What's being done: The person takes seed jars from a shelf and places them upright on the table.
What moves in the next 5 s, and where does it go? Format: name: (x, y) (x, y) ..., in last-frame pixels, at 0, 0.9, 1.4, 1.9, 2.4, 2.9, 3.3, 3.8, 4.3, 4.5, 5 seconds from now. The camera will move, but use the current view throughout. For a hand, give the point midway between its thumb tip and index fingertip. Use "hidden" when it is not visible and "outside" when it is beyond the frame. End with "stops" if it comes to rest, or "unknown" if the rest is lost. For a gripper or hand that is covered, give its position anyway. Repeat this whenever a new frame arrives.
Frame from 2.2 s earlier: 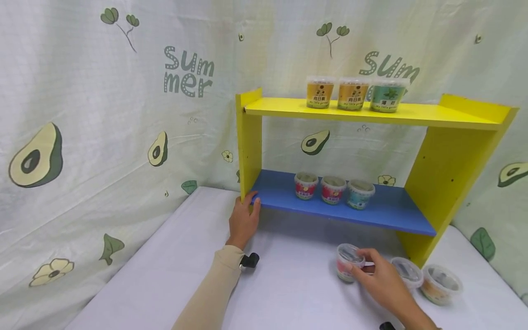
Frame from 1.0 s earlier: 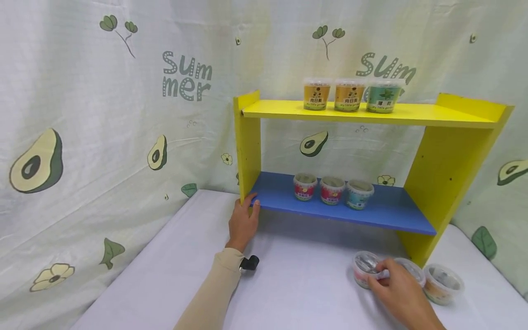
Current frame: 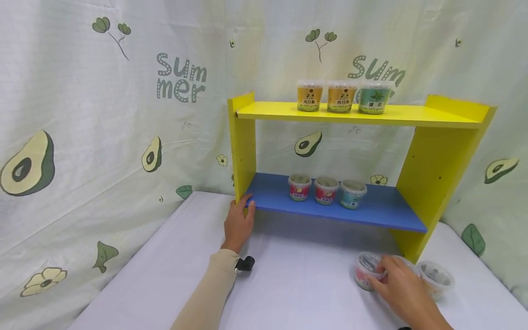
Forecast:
right hand: (376, 282) (378, 268) (381, 255) (386, 228) (385, 203) (380, 195) (372, 188) (364, 180) (357, 178) (356, 180) (359, 186)

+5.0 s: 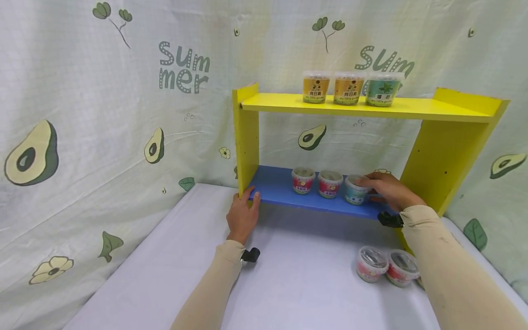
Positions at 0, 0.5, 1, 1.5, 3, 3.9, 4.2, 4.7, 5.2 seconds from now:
seed jar with light blue label: (356, 190) (358, 190) (361, 193) (363, 201) (342, 248) (345, 255) (344, 254) (342, 259) (342, 260)
right hand: (363, 180) (365, 181) (369, 183) (371, 193) (341, 241) (341, 247) (342, 245) (347, 247) (348, 249)

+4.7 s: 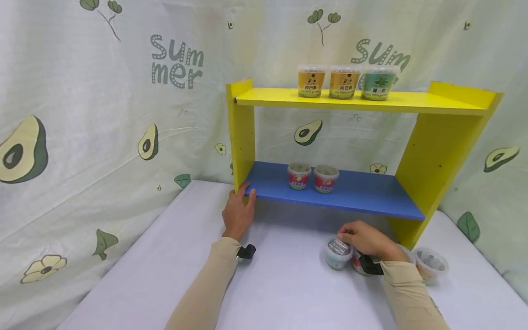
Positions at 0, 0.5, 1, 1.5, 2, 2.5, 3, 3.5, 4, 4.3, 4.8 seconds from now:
seed jar with pink label: (325, 179) (325, 179) (325, 179) (325, 179) (325, 179) (325, 180) (325, 179) (332, 180) (342, 187) (344, 196) (336, 207)
right hand: (343, 242) (344, 244) (344, 228) (351, 199) (343, 174) (334, 169) (331, 171) (342, 170) (353, 179) (355, 189) (344, 200)

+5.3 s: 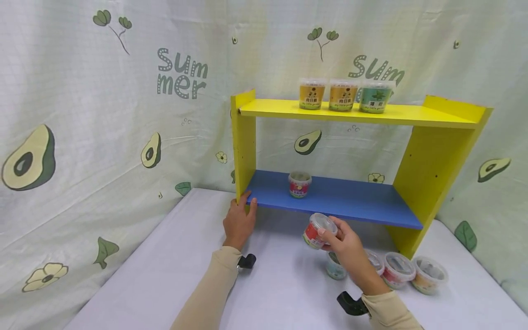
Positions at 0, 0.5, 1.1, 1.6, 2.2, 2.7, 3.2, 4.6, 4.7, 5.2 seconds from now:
seed jar with pink label: (318, 231) (304, 255) (299, 261) (301, 261) (304, 261) (304, 262) (308, 261) stops
right hand: (326, 225) (309, 249) (303, 256) (304, 257) (307, 257) (301, 260) (306, 263) (308, 263) (308, 262) (317, 258)

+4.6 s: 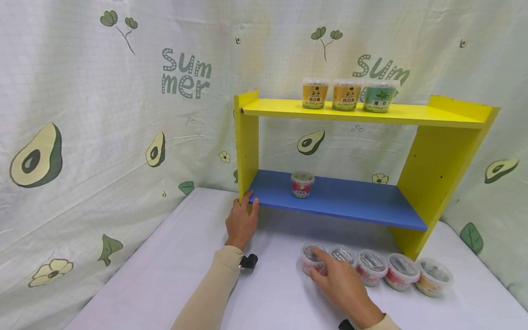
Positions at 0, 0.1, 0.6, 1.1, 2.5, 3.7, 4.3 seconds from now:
right hand: (311, 263) (310, 262) (320, 258) (331, 253) (343, 226) (341, 199) (338, 189)

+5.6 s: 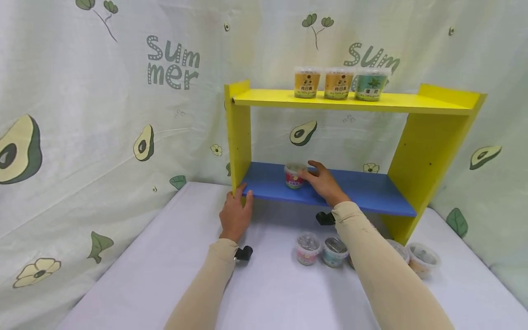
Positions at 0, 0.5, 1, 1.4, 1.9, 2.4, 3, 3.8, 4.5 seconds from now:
seed jar with pink label: (295, 176) (295, 176) (300, 178) (302, 178) (306, 178) (309, 178) (316, 180) (319, 184) (321, 189)
right hand: (307, 165) (299, 168) (306, 167) (308, 168) (313, 168) (319, 168) (325, 169) (330, 175) (331, 182)

